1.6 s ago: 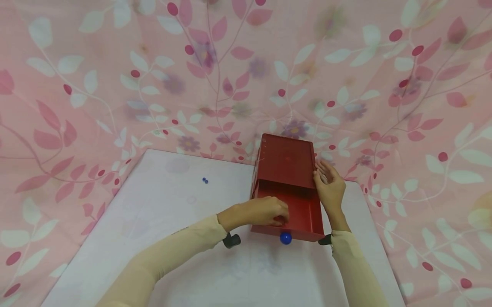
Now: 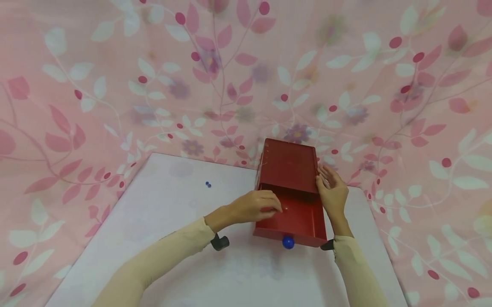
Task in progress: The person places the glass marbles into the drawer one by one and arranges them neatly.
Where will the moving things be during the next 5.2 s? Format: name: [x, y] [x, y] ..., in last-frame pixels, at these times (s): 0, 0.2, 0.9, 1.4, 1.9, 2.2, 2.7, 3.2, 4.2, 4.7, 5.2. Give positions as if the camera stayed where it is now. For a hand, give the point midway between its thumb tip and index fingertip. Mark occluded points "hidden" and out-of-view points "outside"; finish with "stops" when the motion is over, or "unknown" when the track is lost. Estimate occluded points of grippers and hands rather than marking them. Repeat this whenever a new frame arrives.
left hand: [278, 215] [272, 208] [241, 184] [212, 183] [198, 181] [201, 182] stops

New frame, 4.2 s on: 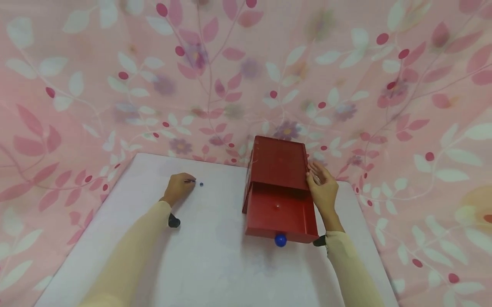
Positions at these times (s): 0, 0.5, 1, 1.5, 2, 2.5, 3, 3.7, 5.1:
blue glass marble: [192, 180] [191, 180] [195, 180] [203, 179] [218, 180] [232, 183] [242, 187] [253, 193] [278, 212]
left hand: [192, 182] [190, 180] [193, 182] [202, 179] [215, 181] [230, 184] [240, 187] [252, 194] [279, 214]

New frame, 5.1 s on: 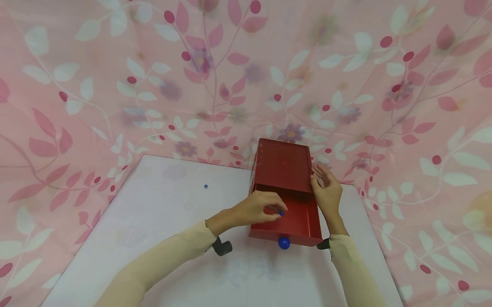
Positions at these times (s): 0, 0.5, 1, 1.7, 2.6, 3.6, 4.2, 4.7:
left hand: [282, 216] [285, 225] [283, 231] [286, 230] [277, 210] [232, 187] [205, 184] [198, 187]

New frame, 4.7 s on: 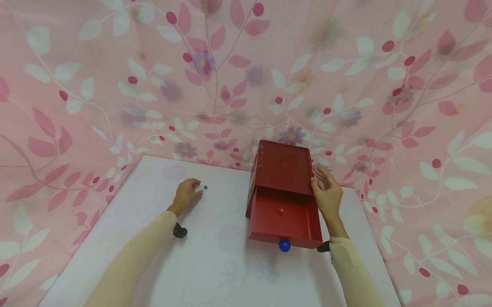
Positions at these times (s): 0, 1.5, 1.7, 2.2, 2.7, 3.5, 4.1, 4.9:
blue glass marble: [205, 187] [204, 186] [204, 186] [209, 180] [217, 180] [229, 177] [244, 179] [267, 190]
left hand: [198, 188] [203, 187] [203, 187] [208, 182] [216, 180] [227, 178] [241, 179] [264, 192]

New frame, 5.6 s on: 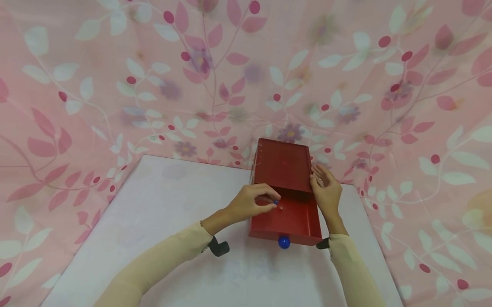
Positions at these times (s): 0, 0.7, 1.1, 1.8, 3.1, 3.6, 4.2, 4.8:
blue glass marble: [276, 202] [283, 213] [282, 220] hidden hidden hidden hidden hidden
left hand: [276, 204] [285, 218] [285, 225] [284, 229] [286, 220] [286, 256] [285, 263] [287, 251]

